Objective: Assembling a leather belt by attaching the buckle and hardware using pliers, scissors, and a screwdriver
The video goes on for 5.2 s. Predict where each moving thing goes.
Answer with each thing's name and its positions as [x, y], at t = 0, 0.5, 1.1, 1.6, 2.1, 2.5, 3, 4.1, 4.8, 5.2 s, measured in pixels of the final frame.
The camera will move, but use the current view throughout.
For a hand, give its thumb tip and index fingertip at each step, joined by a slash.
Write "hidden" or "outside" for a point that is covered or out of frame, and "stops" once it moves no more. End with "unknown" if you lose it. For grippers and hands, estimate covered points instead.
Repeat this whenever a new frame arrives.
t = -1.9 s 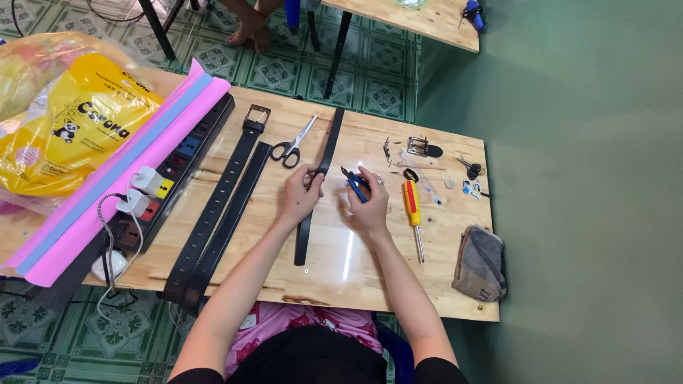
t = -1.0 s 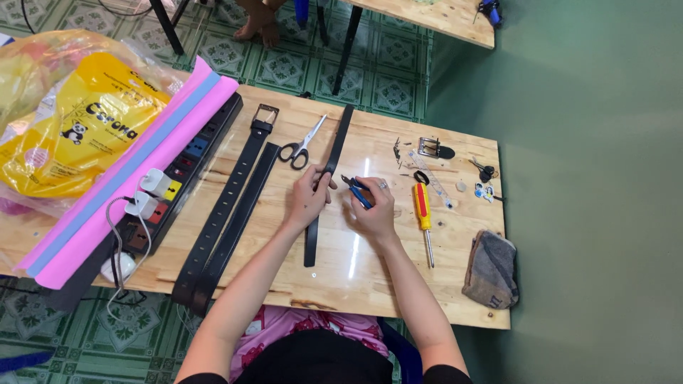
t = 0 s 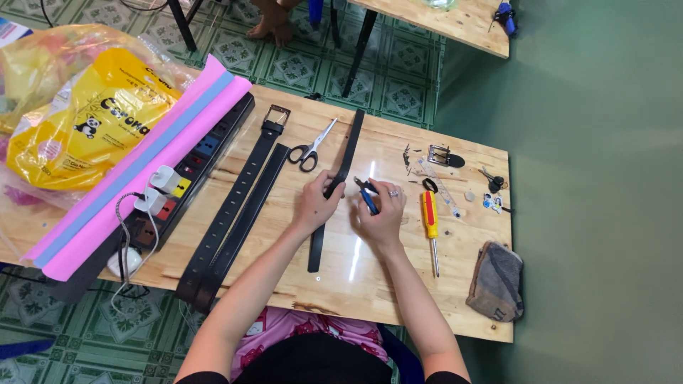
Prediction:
narrow black leather strap: [333, 186] [333, 189] [333, 191] [335, 193] [335, 192] [349, 196] [347, 185] stops
left hand: [343, 185]/[342, 180] [345, 187]/[342, 184] [347, 189]/[346, 186] [347, 192]/[344, 189] [346, 189]/[346, 186] [358, 197]/[349, 196] [352, 189]/[349, 187] stops

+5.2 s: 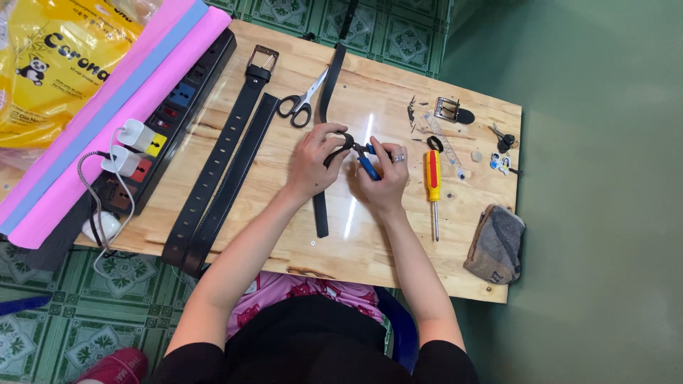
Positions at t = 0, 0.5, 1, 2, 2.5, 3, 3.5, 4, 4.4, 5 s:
narrow black leather strap: [345, 143] [344, 143] [343, 145] [337, 153] [334, 155] [333, 148] [333, 147] [318, 144] stops
blue-handled cutting pliers: [366, 157] [366, 158] [369, 158] [377, 154] [375, 155] [376, 161] [427, 140] [374, 148] [366, 153] [369, 155]
left hand: [350, 150]/[343, 148] [349, 149]/[342, 149] [349, 151]/[342, 147] [347, 156]/[337, 160] [346, 155]/[333, 166] [332, 139]/[328, 149] [333, 140]/[326, 148] [318, 133]/[313, 141] [326, 133]/[322, 138] [324, 125]/[328, 129]
right hand: [364, 162]/[371, 138] [360, 161]/[371, 140] [357, 160]/[366, 147] [371, 157]/[373, 143] [366, 156]/[369, 143] [367, 163]/[368, 145] [420, 138]/[427, 134] [365, 157]/[370, 137] [357, 157]/[369, 136] [356, 158]/[371, 136]

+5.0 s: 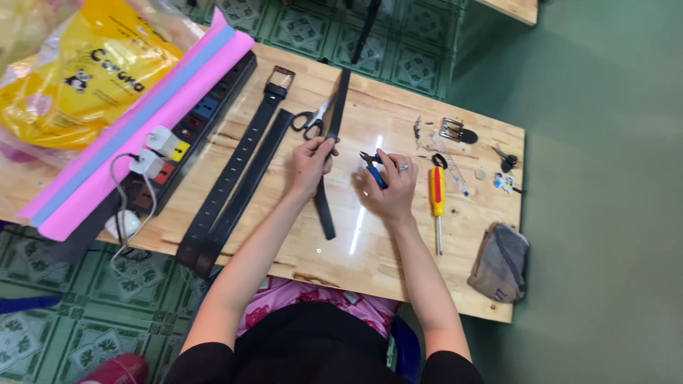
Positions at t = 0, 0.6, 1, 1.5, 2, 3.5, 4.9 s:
narrow black leather strap: [326, 153] [335, 158] [332, 161] [332, 160] [342, 160] stops
left hand: [332, 140]/[336, 143] [352, 154]/[350, 149] [349, 158]/[348, 152] [347, 155]/[346, 155] [334, 162]/[354, 156] [336, 167]/[353, 154] [337, 167]/[349, 153]
right hand: [361, 170]/[376, 149] [361, 169]/[377, 151] [356, 178]/[370, 158] [358, 177]/[372, 157] [359, 175]/[372, 156] [360, 175]/[370, 159] [359, 180]/[370, 162]

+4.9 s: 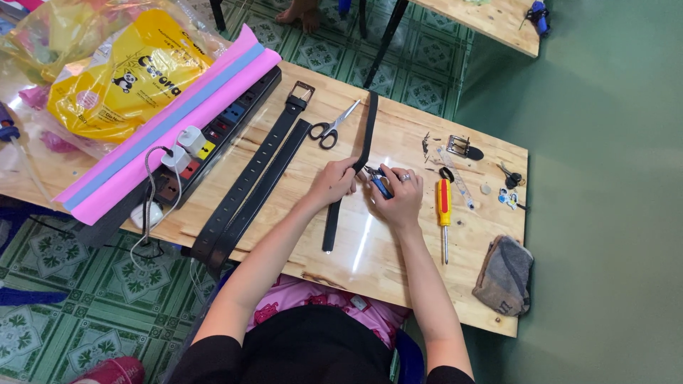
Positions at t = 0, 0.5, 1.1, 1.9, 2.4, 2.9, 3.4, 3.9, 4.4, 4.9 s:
left hand: [350, 170]/[362, 158] [351, 169]/[361, 158] [352, 171]/[362, 166] [361, 166]/[363, 168] [353, 161]/[355, 173] [360, 163]/[358, 173] [355, 168]/[361, 173] [361, 171]/[362, 166] [364, 171]/[361, 166] [368, 169]/[373, 163]

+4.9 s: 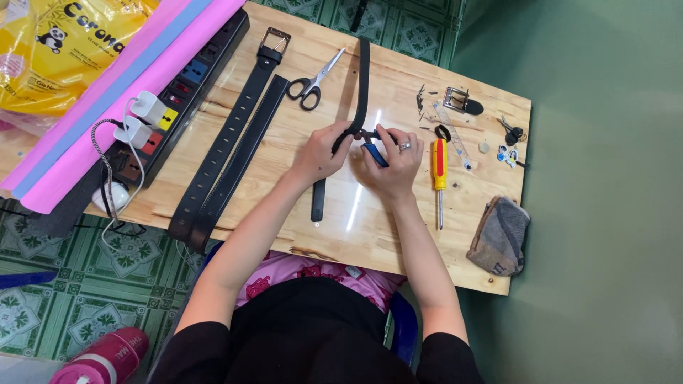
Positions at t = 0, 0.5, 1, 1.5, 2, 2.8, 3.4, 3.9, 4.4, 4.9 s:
narrow black leather strap: [346, 133] [333, 125] [334, 128] [334, 139] [335, 140] [332, 126] [328, 128] [333, 130] [331, 120] [331, 119]
blue-handled cutting pliers: [374, 144] [382, 140] [382, 139] [388, 138] stops
black-handled scissors: [316, 81] [316, 81] [316, 81] [314, 79] [318, 77] [368, 123] [375, 129] [385, 136] [370, 144] [363, 148]
left hand: [356, 135]/[361, 127] [338, 122]/[341, 119] [338, 121]/[339, 126] [343, 131]/[338, 138] [342, 135]/[335, 141] [352, 137]/[343, 119] [348, 133]/[340, 119] [355, 128]/[347, 120] [328, 112]/[343, 106] [334, 114]/[340, 103]
right hand: [362, 145]/[377, 127] [372, 142]/[387, 128] [371, 142]/[387, 128] [298, 89]/[309, 70] [306, 102]/[312, 83] [362, 148]/[380, 122] [386, 154]/[395, 122] [387, 141]/[391, 128] [371, 149]/[371, 140] [364, 152]/[365, 145]

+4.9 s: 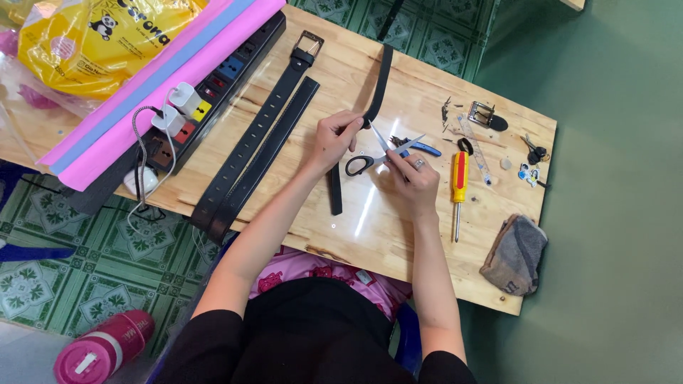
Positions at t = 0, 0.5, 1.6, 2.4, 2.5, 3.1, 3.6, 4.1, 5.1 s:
narrow black leather strap: [356, 125] [356, 125] [355, 124] [358, 123] [358, 122] [349, 115] [344, 116] stops
black-handled scissors: [386, 156] [387, 155] [385, 155] [383, 149] [384, 146] [378, 128] [379, 130] [377, 131] [372, 137]
right hand: [387, 160]/[388, 153] [387, 159]/[387, 152] [384, 159]/[385, 152] [382, 159]/[385, 144] [384, 156]/[389, 142] [383, 141]/[383, 129] [382, 142]/[376, 127] [390, 135]/[385, 133] [378, 150]/[374, 133]

